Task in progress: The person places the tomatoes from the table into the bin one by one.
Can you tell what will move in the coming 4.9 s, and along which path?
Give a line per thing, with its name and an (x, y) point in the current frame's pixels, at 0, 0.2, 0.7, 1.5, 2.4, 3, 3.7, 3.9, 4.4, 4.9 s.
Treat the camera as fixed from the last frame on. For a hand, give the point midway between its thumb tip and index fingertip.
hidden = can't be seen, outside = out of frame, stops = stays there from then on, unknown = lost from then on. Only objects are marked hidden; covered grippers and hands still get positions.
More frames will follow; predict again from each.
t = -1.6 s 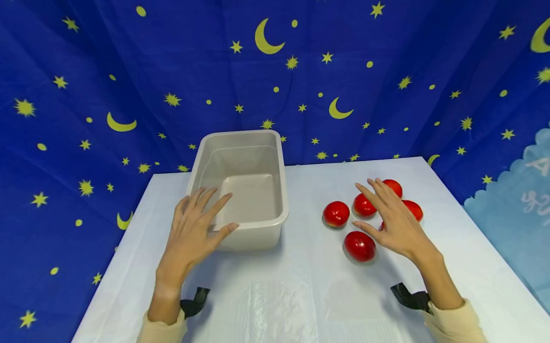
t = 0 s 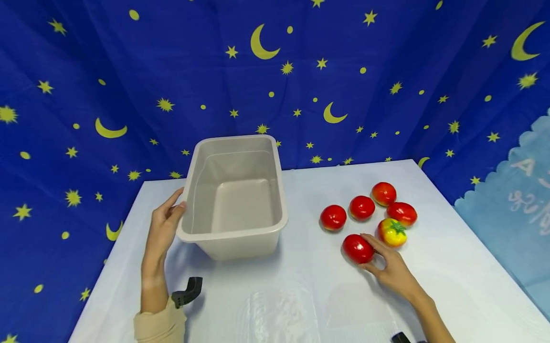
red tomato: (358, 249) (358, 249) (356, 239) (321, 196) (261, 174) (241, 181) (254, 217) stops
right hand: (358, 251) (358, 250) (359, 242) (324, 198) (267, 174) (244, 181) (244, 180) (246, 180) (266, 172) (304, 159)

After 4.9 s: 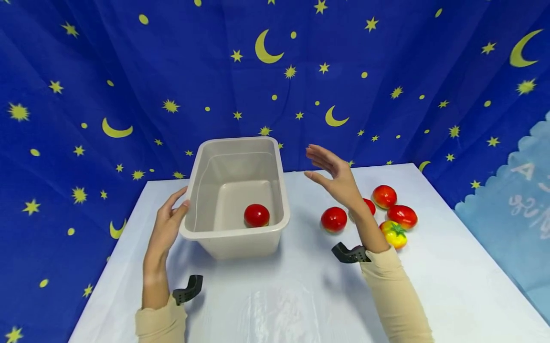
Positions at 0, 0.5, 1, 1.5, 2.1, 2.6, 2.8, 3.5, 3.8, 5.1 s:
red tomato: (333, 219) (333, 219) (333, 219) (333, 219) (333, 219) (333, 219) (334, 220) (330, 215) (327, 202) (301, 174)
right hand: (306, 160) (338, 168) (346, 180) (342, 192) (338, 203) (332, 211) (332, 213) (329, 208) (326, 197) (300, 168)

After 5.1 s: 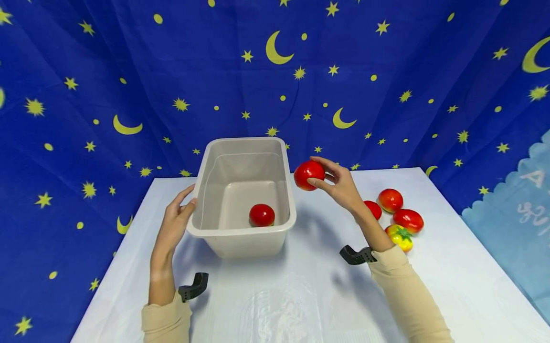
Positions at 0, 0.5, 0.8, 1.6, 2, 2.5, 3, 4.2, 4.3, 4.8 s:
red tomato: (309, 175) (297, 167) (286, 161) (268, 161) (265, 163) (246, 186) stops
right hand: (308, 169) (297, 160) (286, 155) (267, 154) (264, 157) (268, 155) (281, 156) (321, 160) (322, 162) (336, 171)

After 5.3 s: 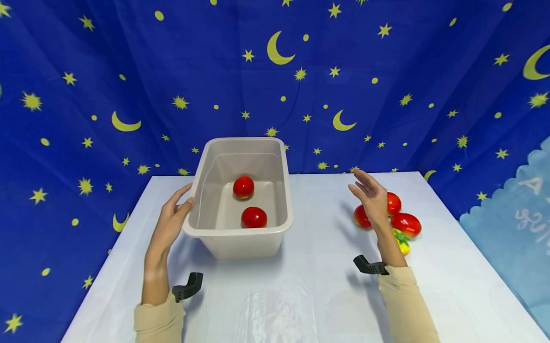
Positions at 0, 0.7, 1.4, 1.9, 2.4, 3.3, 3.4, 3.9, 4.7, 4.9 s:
red tomato with a yellow top: (363, 216) (363, 216) (363, 216) (363, 216) (363, 216) (368, 216) (368, 216) (368, 216) (363, 206) (360, 203)
right hand: (352, 178) (366, 185) (369, 190) (366, 193) (361, 201) (360, 207) (359, 208) (360, 206) (358, 195) (358, 192)

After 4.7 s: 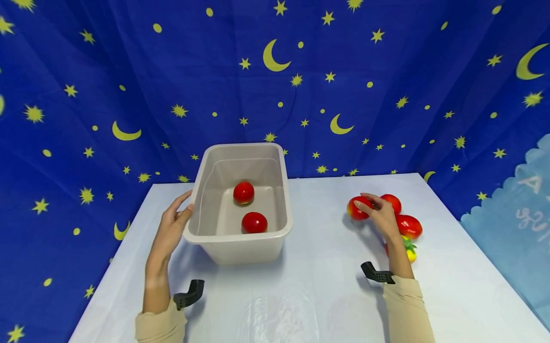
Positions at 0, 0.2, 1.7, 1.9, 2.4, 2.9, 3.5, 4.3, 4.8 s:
red tomato with a yellow top: (360, 208) (358, 205) (319, 172) (316, 169) (303, 163) (285, 162) (272, 165) stops
right hand: (357, 197) (357, 194) (318, 161) (314, 158) (301, 153) (284, 153) (272, 156) (269, 159) (267, 158)

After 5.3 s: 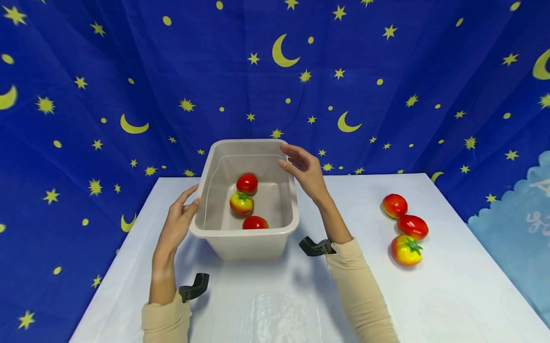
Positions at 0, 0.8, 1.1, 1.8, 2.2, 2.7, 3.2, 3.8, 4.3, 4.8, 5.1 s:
right hand: (280, 156) (298, 160) (314, 167) (330, 174) (337, 174) (351, 181) (357, 185) (380, 192) (394, 199) (406, 204) (410, 206)

